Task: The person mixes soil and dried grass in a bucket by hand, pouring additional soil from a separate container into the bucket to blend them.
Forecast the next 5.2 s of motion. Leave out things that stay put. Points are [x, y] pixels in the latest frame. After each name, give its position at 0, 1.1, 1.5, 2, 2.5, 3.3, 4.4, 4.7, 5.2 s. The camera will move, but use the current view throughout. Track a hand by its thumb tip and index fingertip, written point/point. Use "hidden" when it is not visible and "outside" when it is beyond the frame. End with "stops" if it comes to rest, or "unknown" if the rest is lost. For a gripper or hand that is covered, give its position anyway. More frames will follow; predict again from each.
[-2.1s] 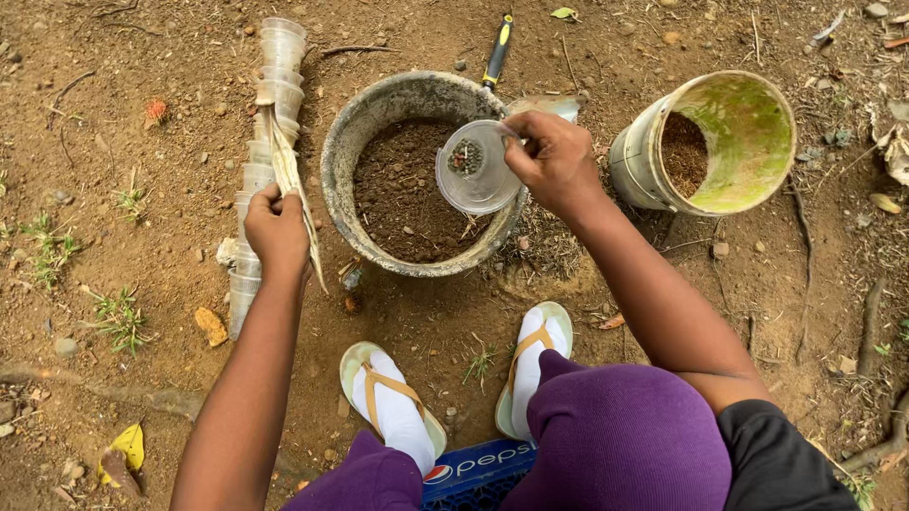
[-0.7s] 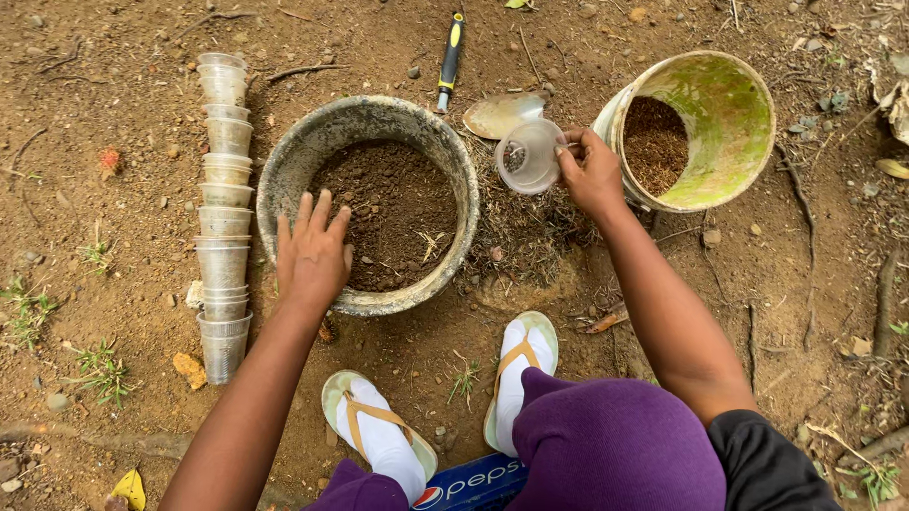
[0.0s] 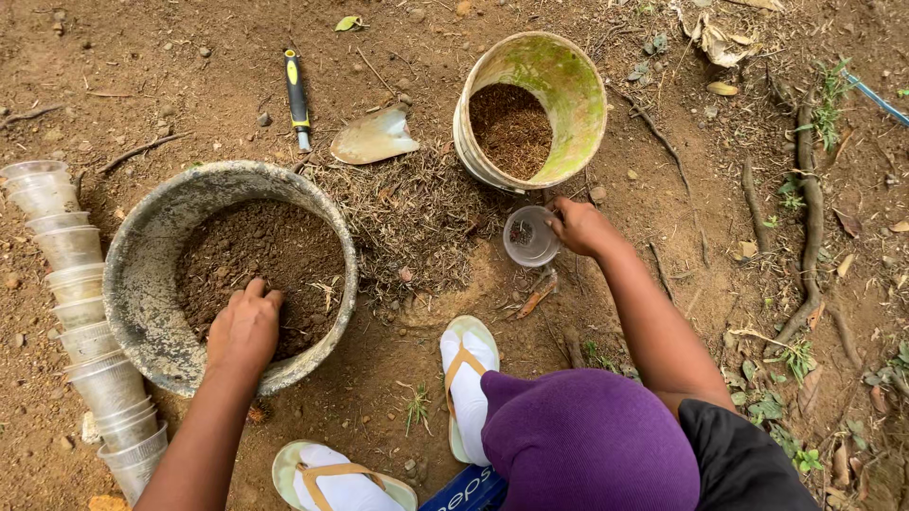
clear plastic cup: [530, 236] [530, 235] [494, 240] stops
wide grey bucket of soil: [232, 280] [232, 280] [232, 280] [239, 279] [256, 277] [240, 286] stops
clump of dried grass: [405, 216] [405, 216] [405, 216] [405, 216] [403, 219] [172, 256] [174, 293] [184, 294] [174, 293]
left hand: [267, 305]/[272, 310] [242, 292]/[240, 288] [88, 304]/[14, 287] [190, 296]/[120, 275] [194, 294]/[133, 275] [280, 295]/[149, 214] [218, 264]/[210, 263] [226, 264]/[220, 270] [217, 264]/[214, 261]
right hand: [547, 222]/[551, 211] [554, 207]/[570, 197] [511, 185]/[517, 173] [393, 269]/[374, 192] [425, 230]/[417, 193] [257, 218]/[251, 191] [242, 216]/[230, 198] [261, 259]/[249, 229] [263, 255]/[236, 215]

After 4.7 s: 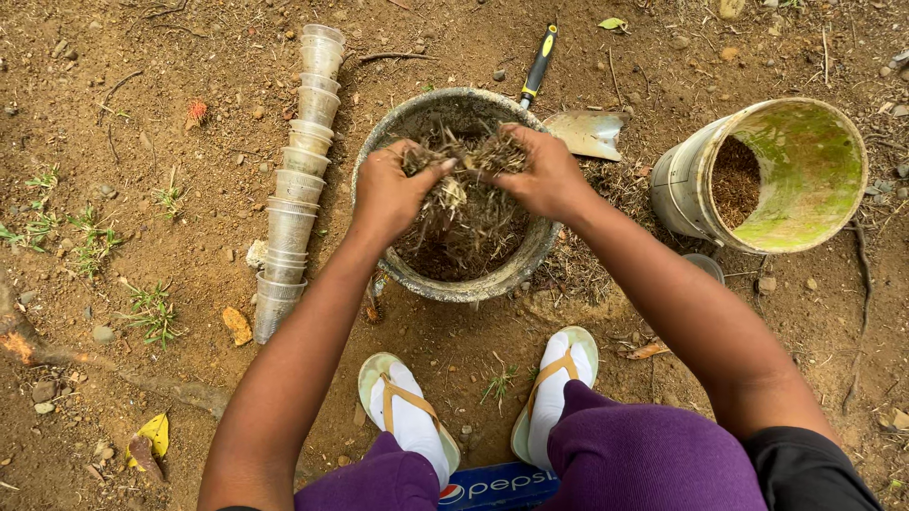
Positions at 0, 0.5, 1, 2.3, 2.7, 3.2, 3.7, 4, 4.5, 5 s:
wide grey bucket of soil: [457, 194] [457, 194] [457, 194] [462, 217] [463, 204] [463, 212] stops
clump of dried grass: [466, 180] [465, 176] [464, 192] [459, 203] [456, 209] [452, 203] [459, 210] [449, 246] hidden hidden
left hand: [442, 168]/[431, 171] [438, 165]/[433, 161] [436, 199]/[428, 156] [398, 198]/[398, 180] stops
right hand: [477, 179]/[478, 148] [484, 176]/[476, 130] [474, 172]/[482, 153] [489, 186]/[495, 152] [480, 271]/[468, 197] [464, 220]/[489, 160] [441, 169]/[469, 143] [442, 257]/[419, 202] [505, 200]/[455, 177] [493, 146]/[506, 143]

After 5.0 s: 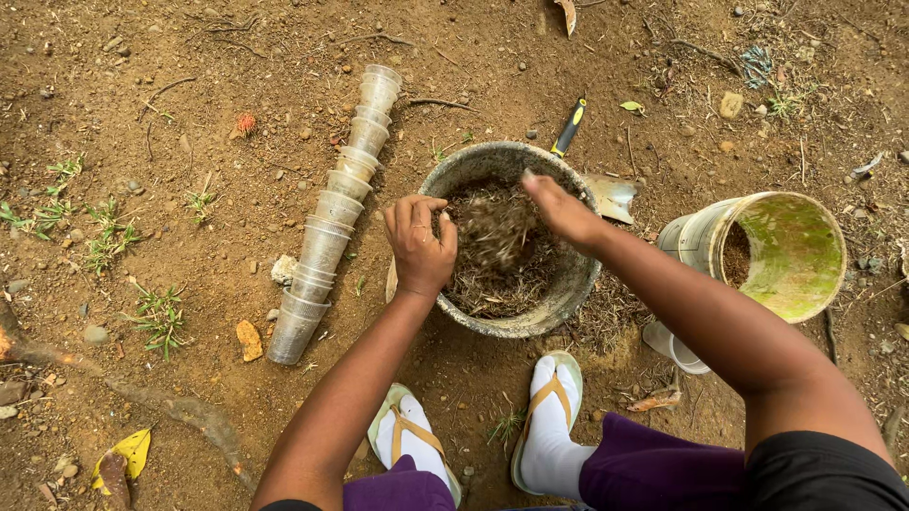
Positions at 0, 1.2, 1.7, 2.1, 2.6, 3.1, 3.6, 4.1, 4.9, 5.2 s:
right hand: [529, 186]/[531, 186] [514, 183]/[529, 188] [467, 293]/[444, 247] [525, 234]/[517, 206] [493, 296]/[460, 274] [484, 189]/[507, 170] [497, 229]/[498, 221] [461, 256]/[465, 181] [531, 174]/[516, 193] [488, 172]/[502, 183]

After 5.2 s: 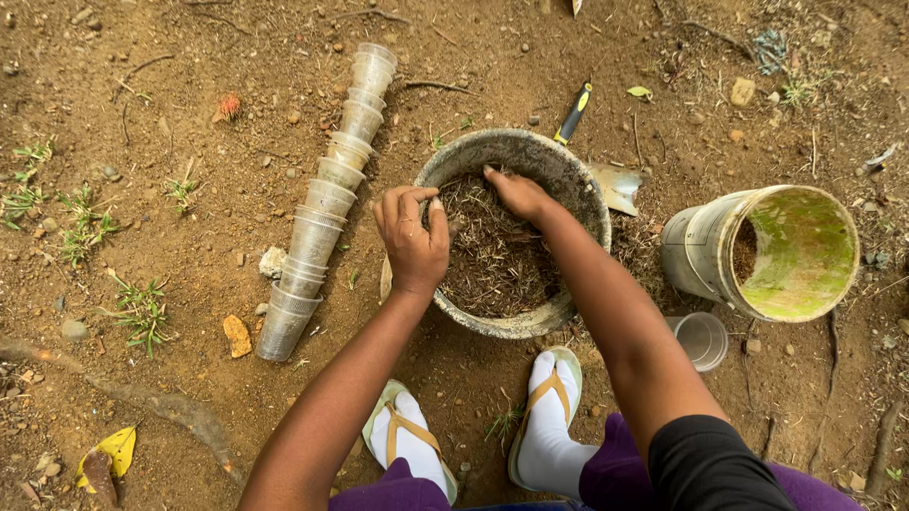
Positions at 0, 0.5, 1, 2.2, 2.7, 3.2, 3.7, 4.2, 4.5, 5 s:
wide grey bucket of soil: [513, 233] [511, 236] [514, 239] [513, 237] [512, 241] [511, 240] [484, 233] [475, 233] [486, 235] [496, 235]
white bucket with green-stained interior: [764, 253] [764, 253] [764, 253] [764, 253] [764, 253] [764, 253] [764, 253] [737, 246] [751, 185] [704, 55]
left hand: [435, 205]/[431, 196] [437, 208]/[432, 199] [439, 208]/[434, 201] [438, 206]/[433, 200] [436, 205]/[430, 198] [430, 204]/[425, 201] [426, 209]/[417, 198] [420, 212]/[412, 203] [431, 212]/[420, 201] [446, 209]/[422, 178]
right hand: [485, 168]/[499, 179] [452, 255]/[462, 239] [538, 205]/[559, 211] [493, 259]/[511, 199] [517, 229]/[506, 210] [470, 299]/[451, 273] [742, 179]/[768, 150] [789, 269]/[799, 281] [801, 217]/[828, 211] [684, 116]/[734, 134]

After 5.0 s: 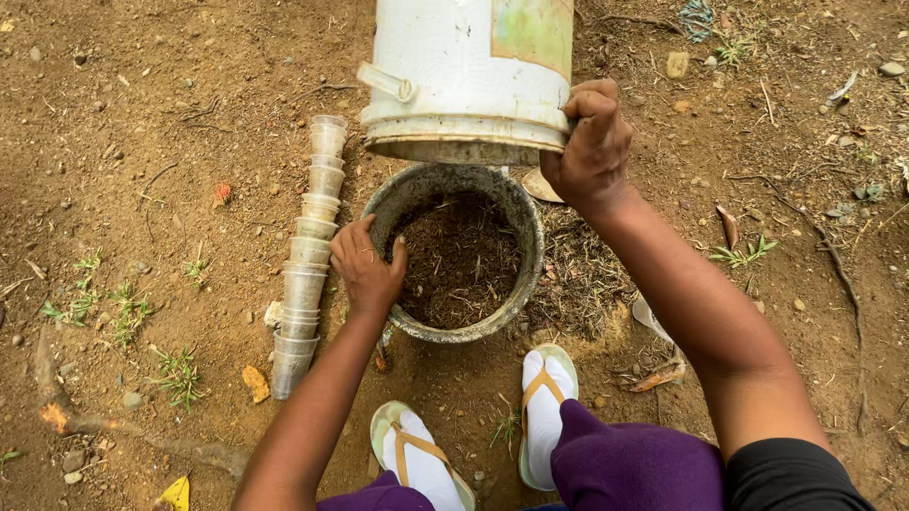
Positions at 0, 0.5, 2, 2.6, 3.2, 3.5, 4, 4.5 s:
wide grey bucket of soil: [452, 253] [459, 265] [444, 235] [342, 252] stops
white bucket with green-stained interior: [469, 71] [431, 102] [605, 103] [510, 262] [470, 274] stops
left hand: [399, 240]/[371, 220] [391, 243]/[368, 220] [367, 243]/[349, 247] [262, 285]/[235, 281] [270, 285]/[255, 260] [265, 282]/[252, 257] [271, 281]/[259, 258] [276, 274]/[265, 252]
right hand: [534, 111]/[578, 114] [500, 157]/[546, 153] [673, 128]/[693, 111] [545, 229]/[555, 216] [351, 314]/[336, 303] [347, 290]/[340, 265] [376, 321]/[356, 287] [300, 217]/[318, 185]

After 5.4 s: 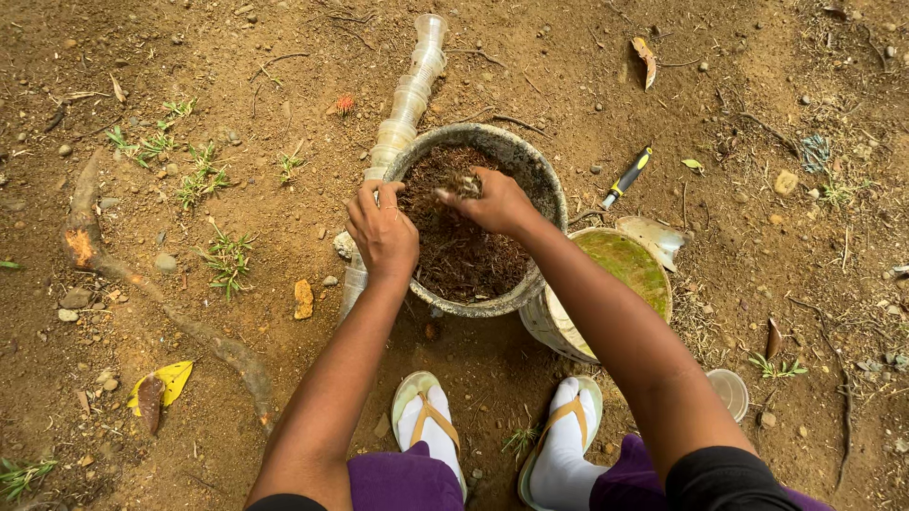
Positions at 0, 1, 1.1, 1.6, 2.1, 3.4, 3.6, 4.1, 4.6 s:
left hand: [393, 214]/[396, 191] [394, 211]/[396, 186] [394, 214]/[396, 189] [396, 214]/[398, 190] [419, 191]/[399, 170] [425, 230]/[421, 199] stops
right hand: [447, 201]/[464, 200] [458, 213]/[473, 178] [456, 201]/[475, 183] [490, 165]/[510, 146] [463, 193]/[489, 174] [452, 263]/[483, 222] [459, 292]/[474, 229] [514, 218]/[524, 182] [606, 306]/[609, 269]

